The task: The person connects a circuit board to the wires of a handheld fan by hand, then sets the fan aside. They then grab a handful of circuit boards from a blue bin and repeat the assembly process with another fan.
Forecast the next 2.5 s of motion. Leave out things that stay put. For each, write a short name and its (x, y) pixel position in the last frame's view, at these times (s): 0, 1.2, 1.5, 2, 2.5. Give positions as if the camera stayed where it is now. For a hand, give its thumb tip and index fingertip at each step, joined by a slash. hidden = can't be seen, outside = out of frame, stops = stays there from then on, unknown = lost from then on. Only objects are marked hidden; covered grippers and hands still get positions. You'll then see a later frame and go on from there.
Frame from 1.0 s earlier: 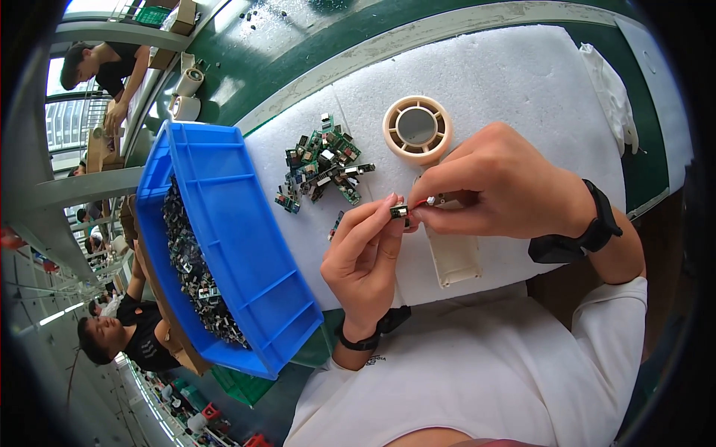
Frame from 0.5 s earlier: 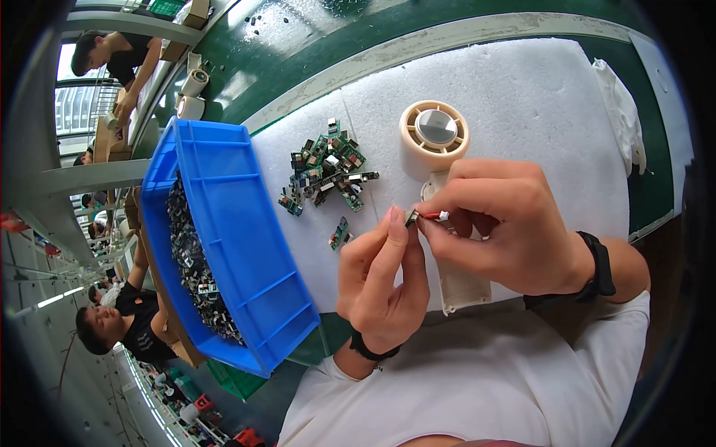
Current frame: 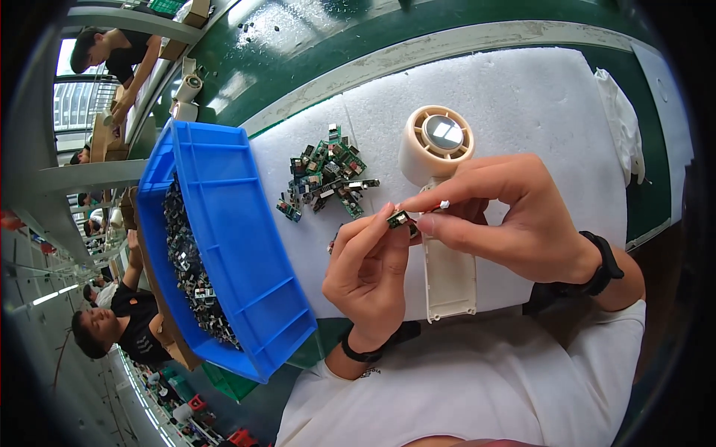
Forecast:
small green circuit board: (398, 219) (421, 230) (433, 230) (418, 243) (339, 245)
cream handheld fan: (443, 188) (443, 211) (450, 215) (433, 232) (350, 211)
left hand: (401, 236)/(384, 208) (415, 248)/(411, 218) (422, 246)/(420, 221) (409, 265)/(405, 248) (326, 305)/(304, 294)
right hand: (434, 235)/(412, 213) (449, 239)/(455, 230) (457, 234)/(456, 231) (429, 263)/(431, 257) (362, 228)/(348, 203)

